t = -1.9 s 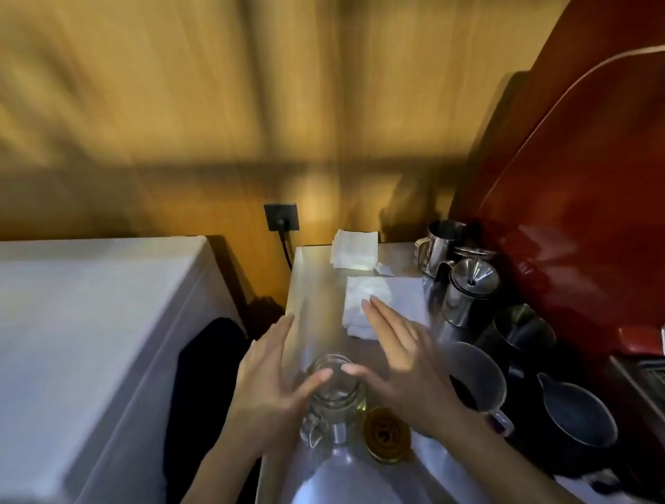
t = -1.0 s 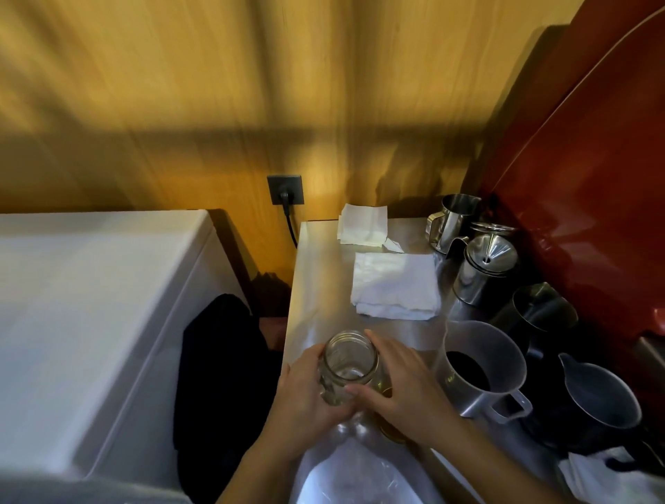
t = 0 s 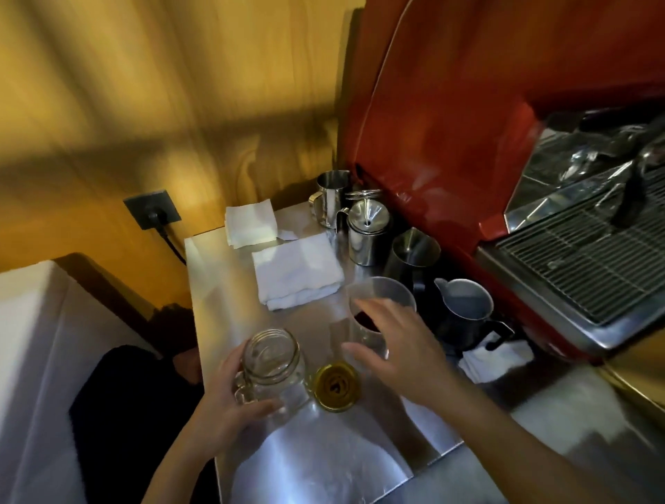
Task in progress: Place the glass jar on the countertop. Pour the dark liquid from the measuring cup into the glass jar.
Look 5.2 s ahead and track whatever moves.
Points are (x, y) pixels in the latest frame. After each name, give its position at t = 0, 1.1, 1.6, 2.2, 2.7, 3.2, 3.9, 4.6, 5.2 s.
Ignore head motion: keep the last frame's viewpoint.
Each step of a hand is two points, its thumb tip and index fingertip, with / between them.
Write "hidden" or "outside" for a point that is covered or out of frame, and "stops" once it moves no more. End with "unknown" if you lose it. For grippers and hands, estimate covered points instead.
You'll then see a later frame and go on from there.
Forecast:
translucent plastic measuring cup: (378, 312) (378, 318) (359, 292) (315, 301) (294, 308) (276, 320) (267, 327) (255, 326) (244, 331)
left hand: (286, 410)/(268, 341) (293, 407)/(270, 340) (297, 400)/(263, 338) (303, 396)/(264, 338) (303, 393)/(261, 337) (305, 389)/(260, 336) stops
right hand: (343, 341)/(355, 296) (400, 304)/(398, 311) (382, 260)/(390, 275) (307, 257)/(327, 258) (270, 280)/(291, 270) (258, 301)/(277, 285) (245, 313)/(247, 302) (236, 321)/(250, 309) (230, 330)/(250, 316)

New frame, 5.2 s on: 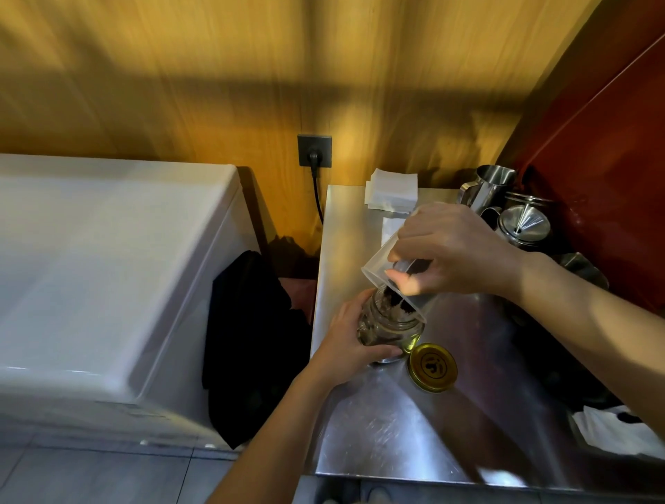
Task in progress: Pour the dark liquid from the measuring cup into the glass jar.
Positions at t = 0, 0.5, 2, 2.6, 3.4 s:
translucent plastic measuring cup: (409, 269) (413, 265) (418, 259) (421, 254) (423, 254)
right hand: (388, 265)/(406, 262) (389, 261)/(406, 259) (395, 260)/(412, 262) (398, 259)/(415, 262) (396, 267)/(416, 270)

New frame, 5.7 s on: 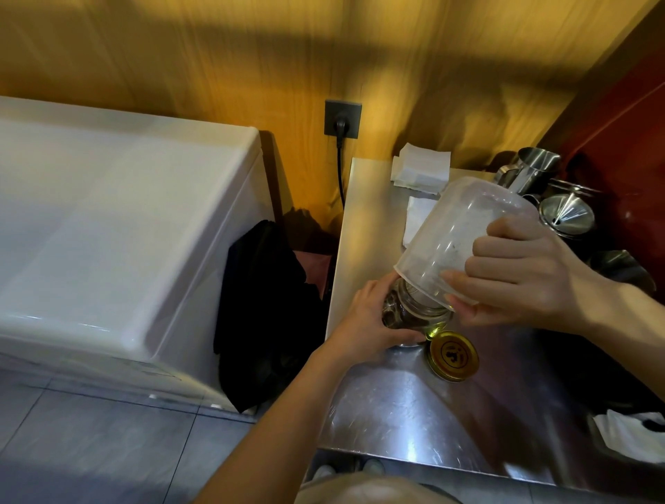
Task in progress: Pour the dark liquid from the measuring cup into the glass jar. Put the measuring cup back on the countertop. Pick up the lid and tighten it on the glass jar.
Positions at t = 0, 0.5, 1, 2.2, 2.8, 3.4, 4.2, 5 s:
translucent plastic measuring cup: hidden hidden (474, 246) (520, 298) (529, 292) stops
gold metal jar lid: (453, 355) (453, 355) (453, 355) (453, 355) (453, 355) (464, 358) (437, 286) (433, 291)
left hand: (423, 334)/(399, 270) (423, 335)/(403, 279) (425, 336)/(403, 274) (427, 341)/(410, 274) (424, 350)/(398, 290) (416, 340)/(396, 286) (421, 345)/(406, 289) (444, 335)/(424, 276)

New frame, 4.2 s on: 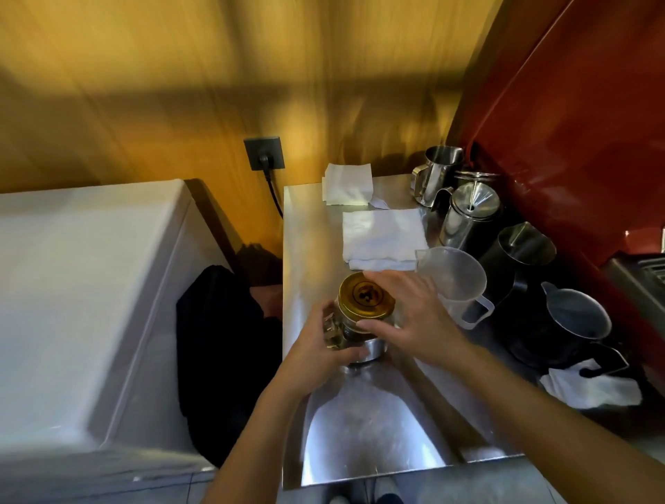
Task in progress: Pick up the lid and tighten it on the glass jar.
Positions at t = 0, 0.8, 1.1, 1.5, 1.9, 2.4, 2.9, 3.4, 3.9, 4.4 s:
left hand: (368, 355)/(344, 305) (382, 342)/(355, 289) (382, 343)/(356, 290) (384, 335)/(355, 288) (380, 338)/(355, 290) (379, 340)/(355, 292) (380, 340)/(352, 292) (379, 344)/(355, 292) (379, 340)/(356, 287) (365, 352)/(354, 293)
right hand: (356, 321)/(362, 272) (362, 329)/(349, 281) (365, 328)/(344, 280) (352, 337)/(335, 272) (350, 331)/(336, 269) (341, 330)/(338, 269) (352, 336)/(338, 274) (345, 324)/(353, 262) (356, 336)/(328, 282) (348, 335)/(325, 289)

